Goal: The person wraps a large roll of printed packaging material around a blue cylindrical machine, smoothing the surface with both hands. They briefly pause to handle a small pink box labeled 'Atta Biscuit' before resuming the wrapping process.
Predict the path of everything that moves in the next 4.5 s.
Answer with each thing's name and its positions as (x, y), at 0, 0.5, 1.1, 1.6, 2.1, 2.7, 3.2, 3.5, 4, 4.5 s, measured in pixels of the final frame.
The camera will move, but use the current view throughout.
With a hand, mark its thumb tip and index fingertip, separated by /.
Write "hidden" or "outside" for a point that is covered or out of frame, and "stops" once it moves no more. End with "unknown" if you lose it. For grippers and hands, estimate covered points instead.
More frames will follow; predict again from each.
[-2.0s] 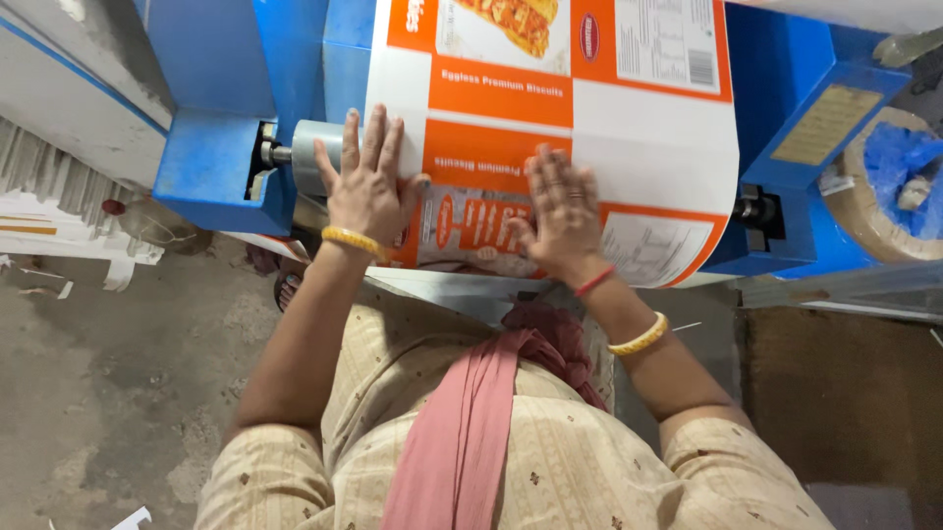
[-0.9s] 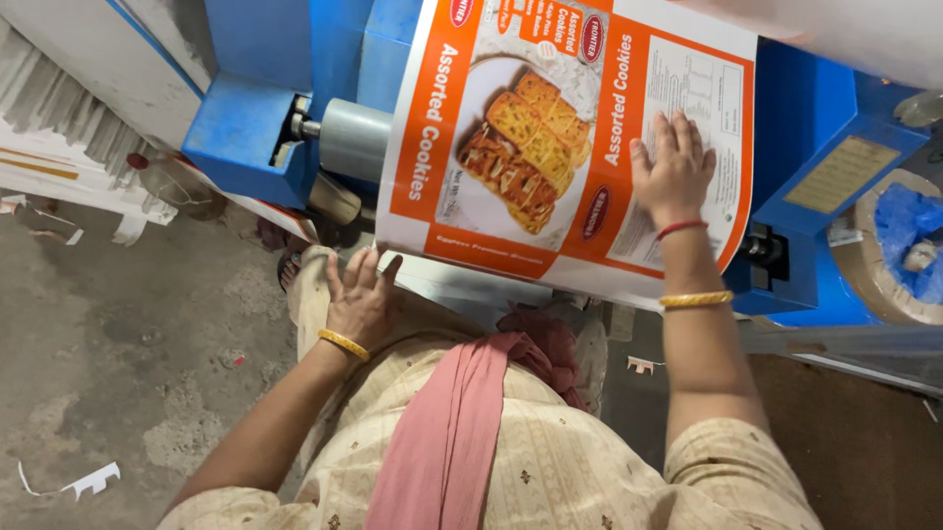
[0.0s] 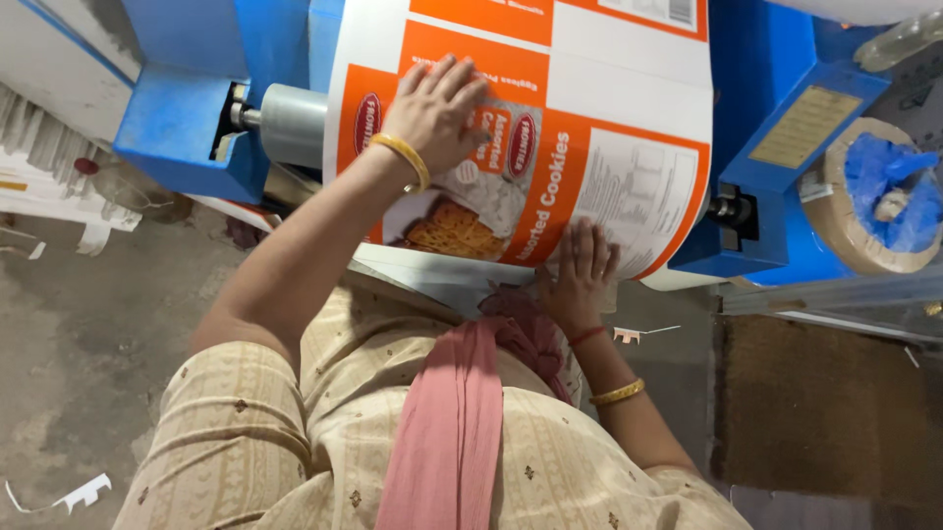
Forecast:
roll of orange and white printed cookie packaging: (519, 144) (518, 167) (526, 151) (514, 128) (513, 129) (532, 119) (542, 118) (531, 163) (513, 159) (482, 159)
left hand: (485, 133)/(482, 79) (401, 126)/(367, 70) (381, 251)/(360, 199) (388, 255)/(389, 225) (546, 198)/(562, 157) (410, 86)/(393, 35) (402, 182)/(387, 118) (382, 243)/(373, 195) (367, 259)/(362, 230) (499, 222)/(512, 179)
right hand: (540, 263)/(570, 224) (549, 181)/(587, 137) (498, 88)/(513, 50) (650, 111)/(665, 90) (630, 192)/(663, 158) (620, 221)/(655, 189) (438, 149)/(455, 75) (502, 110)/(518, 61) (638, 130)/(658, 109) (584, 201)/(631, 165)

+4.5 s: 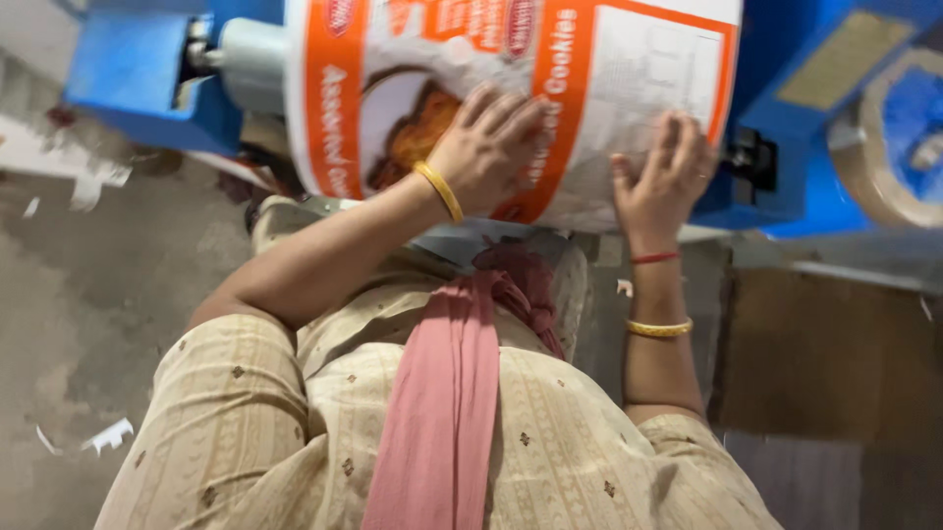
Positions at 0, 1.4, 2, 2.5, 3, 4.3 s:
roll of orange and white printed cookie packaging: (508, 106) (546, 100) (534, 107) (541, 109) (562, 95) (531, 90)
left hand: (524, 175)/(540, 128) (389, 231)/(376, 180) (412, 235)/(419, 193) (578, 168)/(604, 111) unknown
right hand: (616, 153)/(671, 112) (536, 168)/(564, 111) (621, 107)/(656, 68) (589, 201)/(640, 154) (594, 207)/(628, 170) (723, 87)/(754, 52)

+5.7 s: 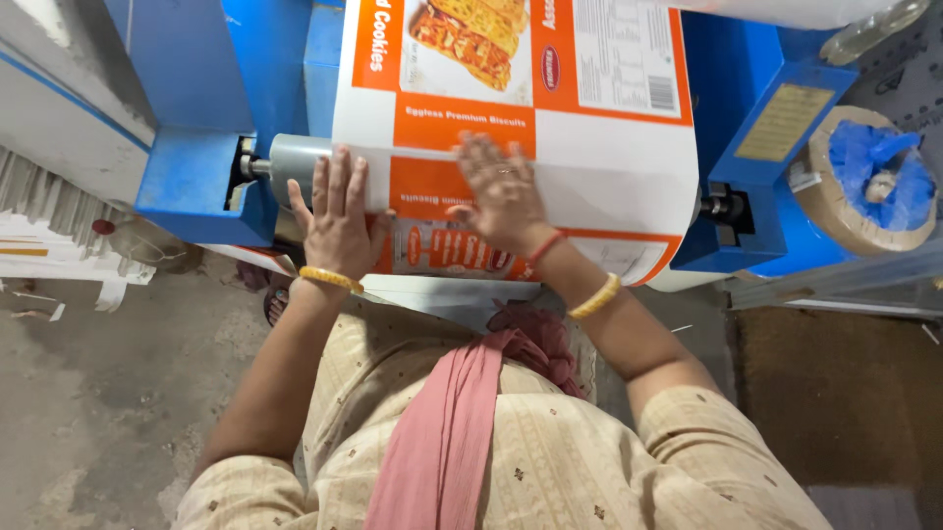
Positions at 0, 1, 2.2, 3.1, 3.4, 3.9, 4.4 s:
roll of orange and white printed cookie packaging: (516, 147) (533, 135) (530, 134) (520, 111) (516, 114) (521, 123) (522, 106)
left hand: (389, 215)/(360, 162) (510, 252)/(518, 211) (420, 233)/(393, 181) (478, 249)/(482, 212) (523, 230)/(534, 186) (426, 141)/(404, 94) (380, 170)/(357, 133)
right hand: (454, 207)/(465, 145) (669, 164)/(687, 137) (452, 228)/(446, 181) (652, 143)/(669, 117) (636, 191)/(662, 159) (601, 202)/(624, 173) (454, 167)/(463, 101)

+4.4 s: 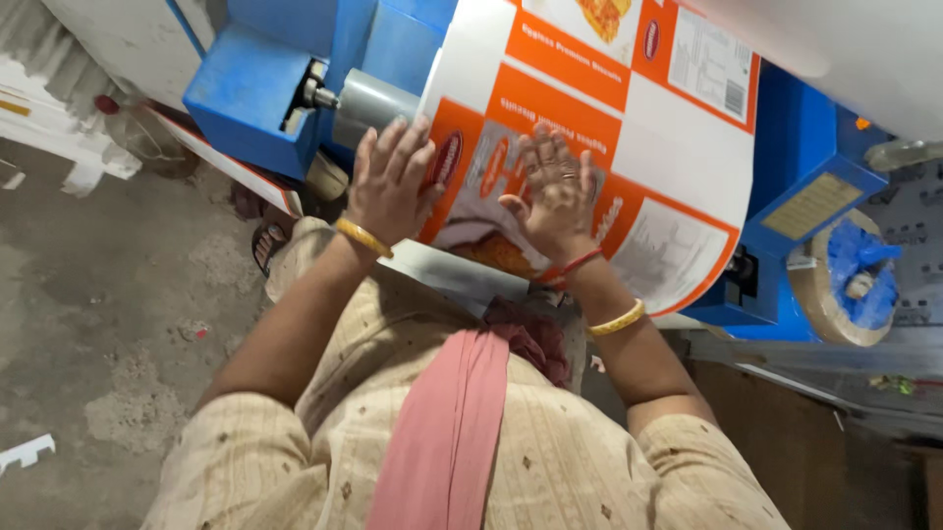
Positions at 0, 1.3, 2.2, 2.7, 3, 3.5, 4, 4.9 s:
roll of orange and white printed cookie packaging: (586, 162) (568, 173) (536, 177) (562, 170) (561, 152) (563, 162) (554, 164) (573, 173)
left hand: (437, 185)/(427, 145) (522, 274)/(539, 243) (425, 174)/(407, 122) (425, 255)/(415, 205) (403, 274)/(398, 236) (424, 278)/(433, 247) (519, 280)/(544, 241) (431, 239)/(432, 188)
right hand: (505, 199)/(528, 140) (683, 279)/(706, 251) (571, 269)/(590, 232) (483, 231)/(491, 183) (560, 161)/(576, 127) (667, 184)/(685, 171) (651, 238)/(680, 224) (531, 216)/(551, 173)

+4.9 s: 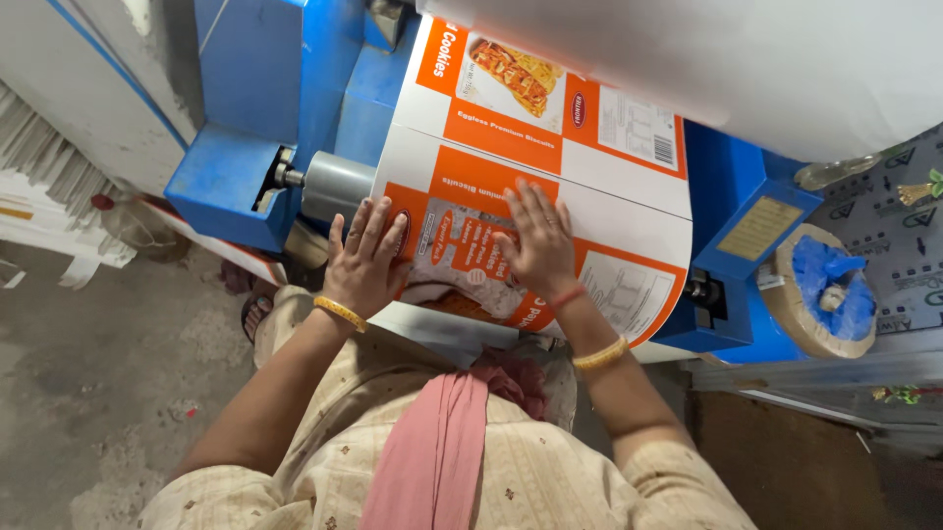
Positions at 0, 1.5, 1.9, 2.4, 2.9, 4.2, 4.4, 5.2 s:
roll of orange and white printed cookie packaging: (533, 188) (509, 175) (528, 185) (521, 206) (521, 208) (515, 183) (527, 187) (520, 209)
left hand: (406, 265)/(400, 217) (509, 245)/(522, 198) (440, 165)/(422, 123) (408, 254)/(394, 200) (379, 313)/(376, 272) (422, 184)/(409, 137) (395, 200)/(384, 152) (354, 310)/(354, 275)
right hand: (500, 234)/(514, 191) (614, 284)/(643, 261) (601, 305)/(627, 282) (438, 258)/(445, 210) (545, 184)/(559, 157) (598, 287)/(626, 265) (581, 274)/(607, 245) (506, 180)/(524, 143)

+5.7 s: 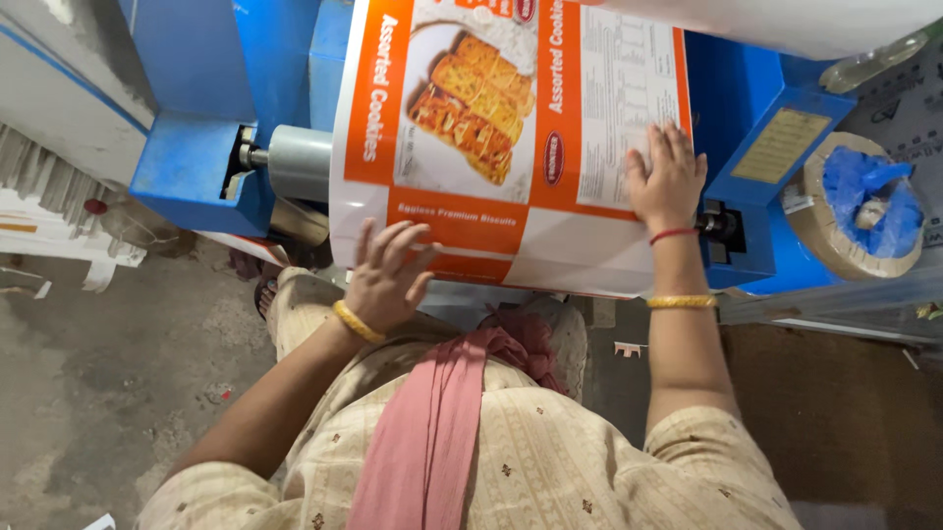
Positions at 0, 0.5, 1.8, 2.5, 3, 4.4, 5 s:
roll of orange and white printed cookie packaging: (513, 150) (510, 141) (505, 161) (492, 153) (490, 157) (499, 173) (487, 159)
left hand: (429, 276)/(436, 245) (515, 233)/(534, 189) (359, 253)/(338, 211) (461, 254)/(465, 218) (453, 156)/(444, 108) (372, 278)/(352, 248) (497, 276)/(514, 237)
right hand: (632, 152)/(651, 127) (612, 227)/(645, 196) (508, 95)/(521, 65) (621, 190)/(646, 160) (597, 259)/(634, 237) (612, 122)/(626, 101) (601, 210)/(627, 179)

